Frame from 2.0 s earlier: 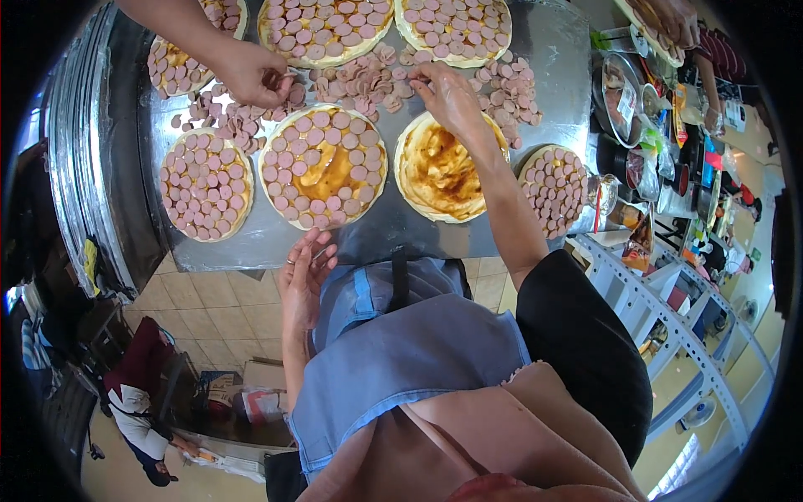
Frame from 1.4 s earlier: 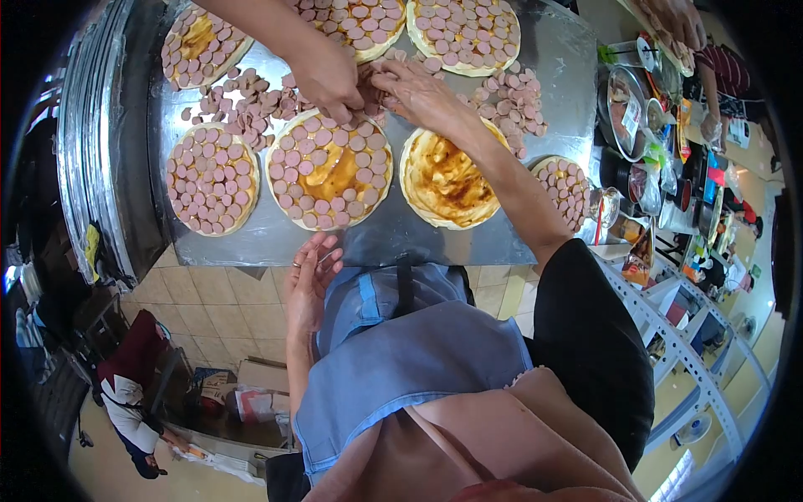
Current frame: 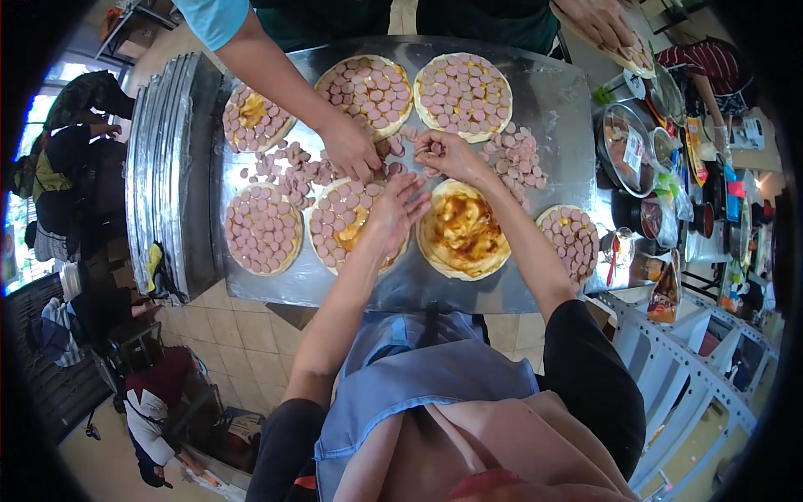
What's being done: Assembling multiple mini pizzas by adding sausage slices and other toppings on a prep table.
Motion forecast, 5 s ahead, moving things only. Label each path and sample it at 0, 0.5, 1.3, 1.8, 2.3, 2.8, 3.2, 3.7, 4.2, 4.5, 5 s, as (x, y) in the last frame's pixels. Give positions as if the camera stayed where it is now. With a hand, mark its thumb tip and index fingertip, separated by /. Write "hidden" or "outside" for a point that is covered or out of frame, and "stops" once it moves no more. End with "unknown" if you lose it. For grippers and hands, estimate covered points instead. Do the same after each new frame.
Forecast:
handful of sausage slices: (427, 148) (419, 177) (420, 181) (382, 260) (355, 274) (385, 314) (378, 309) (367, 318) (361, 315) (357, 314) (354, 310)
pink sausage slice: hidden hidden hidden hidden hidden hidden (388, 249) (367, 214) (366, 213) (365, 215) (361, 216)
left hand: (397, 174)/(416, 177) (409, 149)/(428, 148) (410, 165)/(429, 165) (373, 239)/(396, 237) (338, 257)/(362, 245) (376, 292)/(396, 285) (368, 298)/(385, 291) (354, 308)/(372, 299) (349, 303)/(366, 291) (345, 301)/(362, 289) (340, 296)/(357, 280)
right hand: (417, 160)/(419, 153) (417, 184)/(410, 167) (444, 147)/(426, 149) (367, 165)/(364, 165) (316, 192)/(311, 184) (395, 306)/(393, 297) (392, 248)/(389, 243) (369, 214)/(370, 207) (377, 217)/(371, 212) (377, 219)/(370, 215) (367, 260)/(359, 255)

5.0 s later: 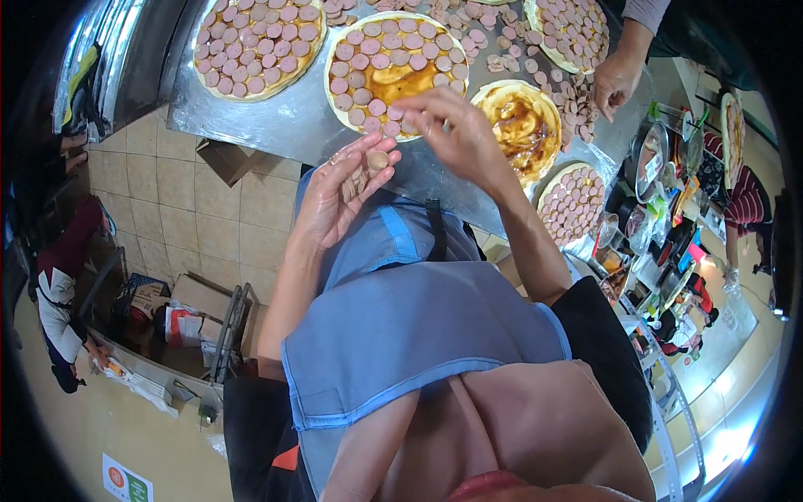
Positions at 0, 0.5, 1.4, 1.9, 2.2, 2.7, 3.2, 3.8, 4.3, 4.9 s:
handful of sausage slices: (364, 173) (364, 175) (331, 143) (350, 165) (335, 171) (328, 168) (325, 168) (341, 162) (349, 161) hidden
brownish sausage slice: hidden hidden hidden (384, 90) (381, 60) (376, 80) stops
left hand: (356, 148)/(378, 134) (368, 147)/(386, 134) (312, 99)/(355, 103) (343, 122)/(382, 135) (326, 133)/(363, 140) (316, 130)/(356, 135) (312, 130)/(353, 134) (330, 119)/(369, 122) (350, 133)/(375, 137) (356, 154)/(370, 148)
right hand: (415, 115)/(404, 105) (397, 165)/(394, 154) (347, 127)/(330, 111) (399, 103)/(394, 94) (393, 75)/(387, 62) (408, 107)/(387, 84) (400, 106)/(381, 86) (362, 162)/(348, 145) (378, 150)/(365, 135) (374, 164)/(368, 141)

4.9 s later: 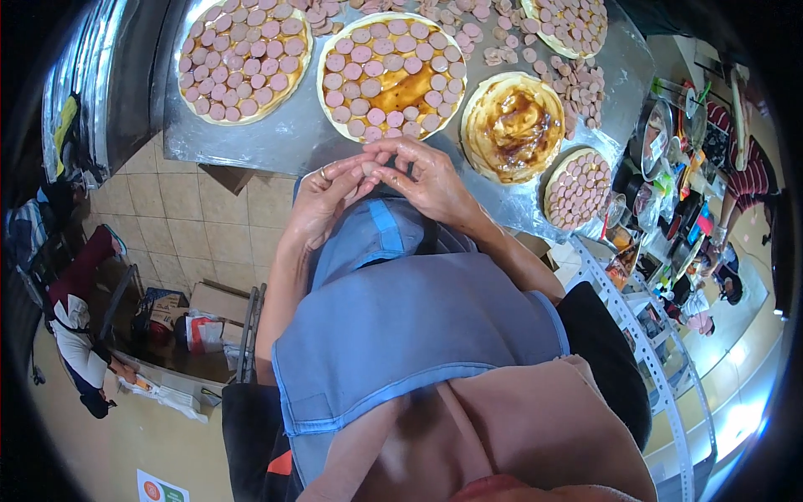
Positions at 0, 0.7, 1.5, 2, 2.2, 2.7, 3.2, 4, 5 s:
sausage slice: (371, 164) (425, 125) (430, 109) (431, 101) stops
left hand: (359, 167)/(371, 158) (363, 177)/(372, 167) (360, 174)/(368, 165) (361, 174)/(368, 166) (361, 174)/(368, 166) (360, 171)/(367, 163) (360, 170)/(368, 162) (359, 170)/(368, 162) (352, 147)/(377, 149)
right hand: (377, 176)/(368, 154) (422, 136)/(422, 125) (434, 118)/(435, 111) (446, 108)/(441, 94) (449, 100)/(442, 85) (443, 117)/(435, 98) (436, 132)/(427, 111) (437, 130)/(427, 110) (386, 167)/(374, 149)

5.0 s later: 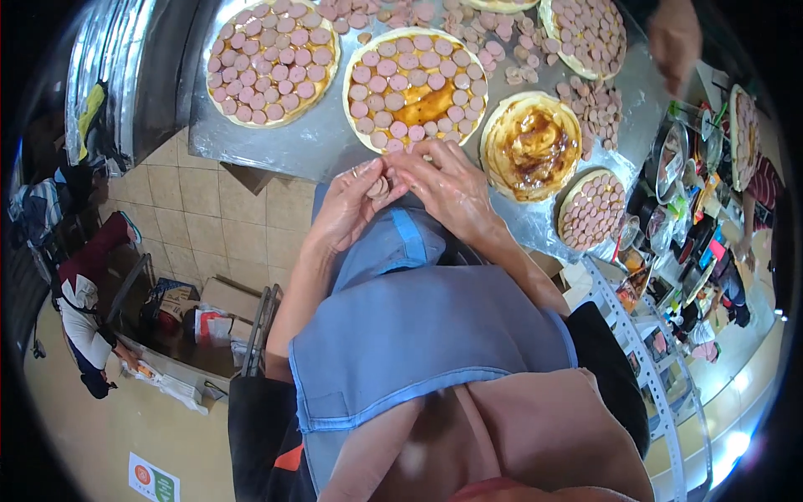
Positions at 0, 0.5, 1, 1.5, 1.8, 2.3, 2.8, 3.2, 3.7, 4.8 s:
handful of sausage slices: (378, 188) (349, 168) (368, 176) (385, 195) (371, 197) (366, 197) (376, 183) (390, 190) (377, 187) (385, 195)
brownish sausage slice: hidden hidden hidden (413, 147) (414, 117) (406, 113) stops
left hand: (374, 158)/(398, 161) (322, 136)/(366, 154) (348, 143)/(389, 169) (370, 159)/(411, 178) (357, 165)/(396, 178) (352, 166)/(389, 177) (358, 153)/(391, 149) (384, 183)/(397, 162) (378, 179)/(392, 163) (381, 182)/(394, 154)
right hand: (406, 179)/(395, 161) (395, 1)/outside (379, 170)/(371, 153) (422, 154)/(423, 145) (422, 122)/(423, 116) (422, 120)/(417, 106) (400, 181)/(384, 166) (404, 186)/(404, 179) (436, 122)/(439, 116) (403, 183)/(398, 167)

